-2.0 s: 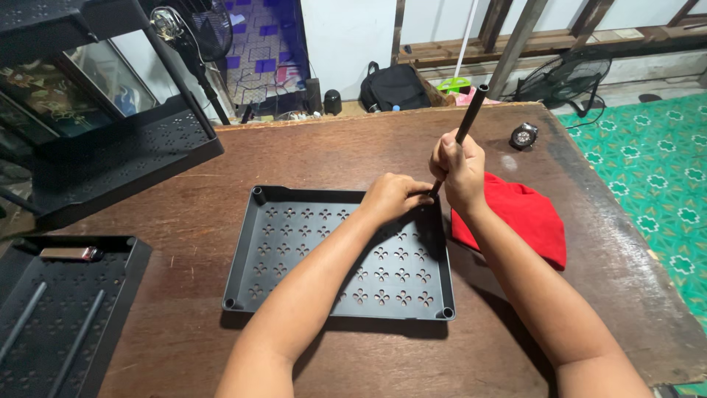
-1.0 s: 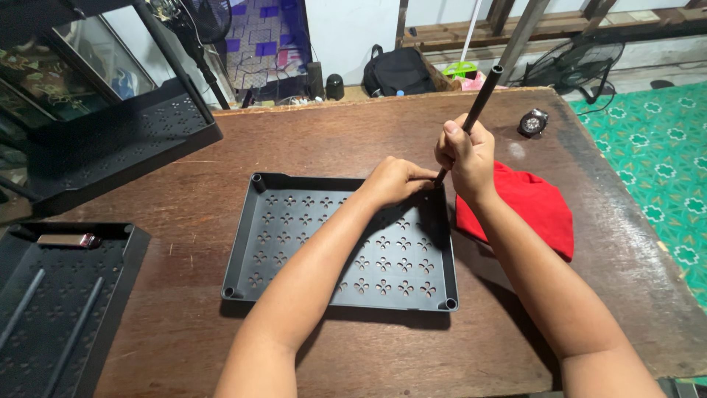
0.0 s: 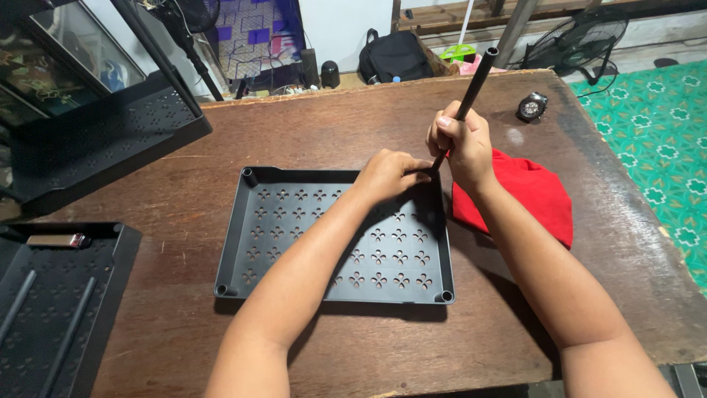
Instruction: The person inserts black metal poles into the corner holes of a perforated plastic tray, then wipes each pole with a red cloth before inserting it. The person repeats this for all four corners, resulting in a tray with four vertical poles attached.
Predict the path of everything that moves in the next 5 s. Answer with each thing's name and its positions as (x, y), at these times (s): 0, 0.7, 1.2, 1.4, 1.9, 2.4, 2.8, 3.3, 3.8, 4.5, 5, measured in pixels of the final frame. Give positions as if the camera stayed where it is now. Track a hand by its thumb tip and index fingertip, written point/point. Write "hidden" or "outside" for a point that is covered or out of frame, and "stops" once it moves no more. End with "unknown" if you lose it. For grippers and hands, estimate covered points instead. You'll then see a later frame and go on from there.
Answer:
right hand: (444, 119)/(447, 134) (445, 122)/(451, 135) (444, 125)/(451, 137) (441, 125)/(447, 136) (439, 124)/(444, 135) (439, 123)/(443, 135) (439, 124)/(442, 135) (437, 127)/(441, 140) (439, 128)/(443, 142) (432, 131)/(445, 148) (435, 137)/(457, 150)

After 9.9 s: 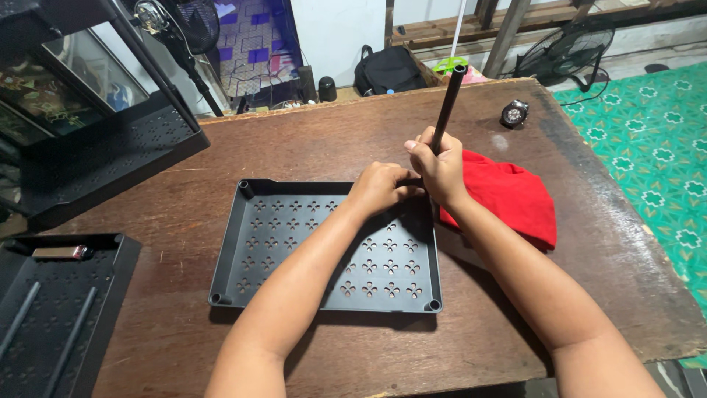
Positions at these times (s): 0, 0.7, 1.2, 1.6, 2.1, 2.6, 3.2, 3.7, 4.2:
black metal pole: (441, 128) (440, 129) (442, 127) (438, 120) (446, 115) stops
black metal pole: (67, 344) (67, 344) (67, 344) (67, 344) (67, 344) (90, 345) (208, 241) (385, 235) (370, 206)
left hand: (420, 193)/(417, 179) (418, 194)/(415, 182) (417, 193)/(417, 182) (366, 201)/(387, 168) (142, 289)/(155, 265) (79, 349)/(60, 346) (198, 257)/(206, 231) (408, 246)/(420, 230) (399, 202)/(409, 185)
right hand: (411, 144)/(425, 157) (415, 136)/(424, 161) (415, 142)/(430, 161) (414, 138)/(427, 155) (351, 242)/(366, 196) (164, 330)/(162, 302) (277, 295)/(287, 283) (487, 176)/(500, 177) (470, 213)/(477, 167)

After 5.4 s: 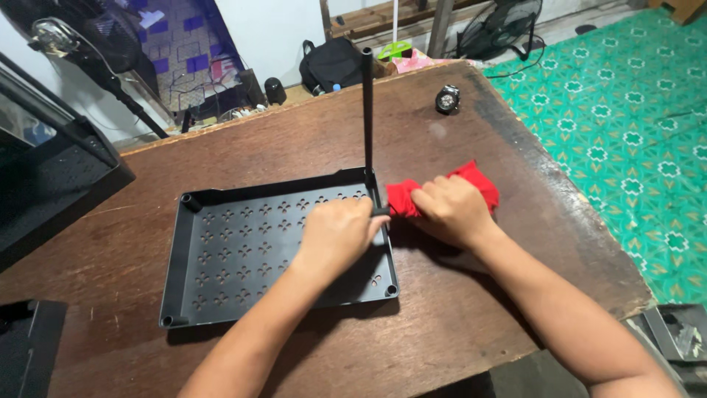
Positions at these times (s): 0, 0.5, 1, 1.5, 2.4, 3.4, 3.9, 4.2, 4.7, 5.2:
black metal pole: (398, 209) (334, 189) (400, 212) (359, 202) (322, 186) (435, 194) (390, 194) (416, 204) (385, 200) (393, 212)
red cloth: (444, 193) (450, 168) (442, 204) (459, 193) (447, 191) (461, 193) (463, 191) (463, 202) (466, 191) (445, 208)
left hand: (389, 221)/(363, 218) (322, 203)/(291, 209) (387, 225)/(369, 220) (340, 213)/(321, 218) (341, 192)/(342, 183) (376, 216)/(373, 206) (345, 213)/(339, 200) (360, 224)/(353, 215) (326, 221)/(320, 211) (373, 227)/(371, 217)
right hand: (411, 214)/(423, 202) (455, 173)/(470, 168) (410, 216)/(406, 203) (433, 201)/(439, 192) (443, 184)/(442, 176) (427, 187)/(432, 190) (427, 182)/(437, 190) (427, 197)/(433, 203) (428, 187)/(439, 194) (412, 205)/(418, 209)

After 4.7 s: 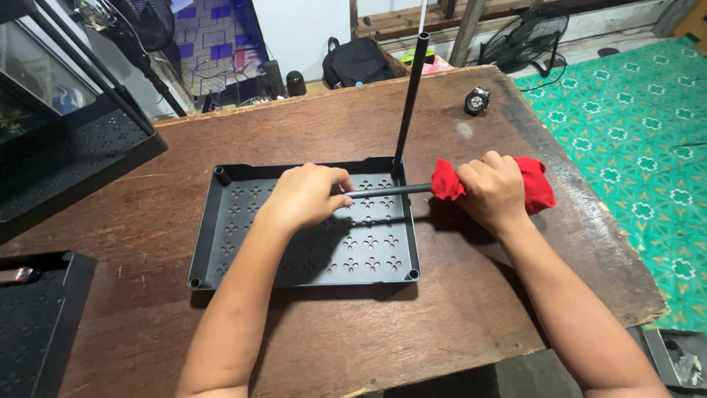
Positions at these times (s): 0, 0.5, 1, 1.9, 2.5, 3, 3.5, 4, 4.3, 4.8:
black perforated plastic tray: (306, 224) (306, 224) (306, 224) (306, 224) (306, 224) (306, 224) (306, 224) (306, 224) (306, 224) (281, 199)
black metal pole: (409, 189) (415, 201) (398, 166) (412, 192) (456, 209) (437, 201) (391, 181) (397, 195) (438, 169) (440, 167)
red cloth: (494, 184) (472, 198) (494, 179) (432, 177) (459, 204) (472, 197) (484, 185) (502, 192) stops
left hand: (353, 202)/(347, 191) (399, 212)/(397, 201) (368, 179)/(371, 166) (409, 203)/(408, 188) (428, 212)/(422, 199) (388, 211)/(382, 199) (334, 183)/(327, 174) (342, 172)/(342, 156) (379, 214)/(355, 143) (373, 228)/(358, 203)
right hand: (454, 178)/(466, 185) (437, 194)/(443, 198) (478, 163)/(478, 152) (440, 215)/(445, 183) (433, 205)/(431, 188) (444, 193)/(445, 180) (463, 179)/(469, 171) (419, 216)/(420, 180) (446, 184)/(444, 160) (446, 178)/(443, 163)

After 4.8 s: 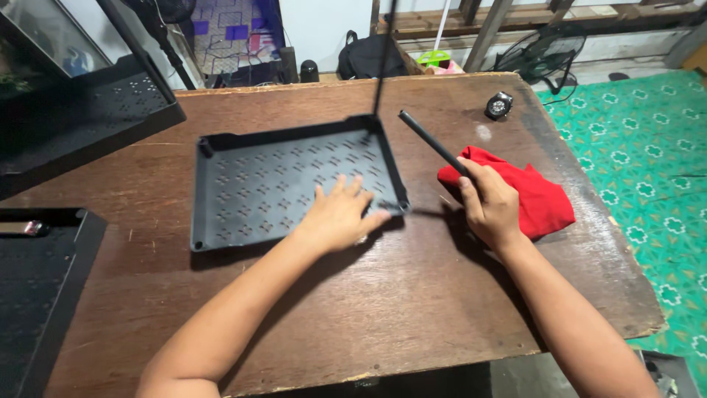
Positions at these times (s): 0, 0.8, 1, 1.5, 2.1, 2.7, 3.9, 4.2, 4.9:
black perforated plastic tray: (296, 182) (271, 181) stops
black metal pole: (458, 166) (422, 119) (411, 123) (406, 133) (402, 136) (401, 145) stops
left hand: (385, 220)/(371, 195) (376, 209)/(374, 203) (374, 211)/(372, 205) (364, 216)/(365, 214) (376, 210)/(368, 216) stops
right hand: (464, 177)/(462, 162) (403, 129)/(401, 162) (397, 135)/(397, 167) (389, 156)/(392, 180) (377, 152)/(377, 155) (389, 154)/(398, 171) (390, 150)/(392, 162) (394, 155)/(400, 168) (386, 152)/(390, 166)

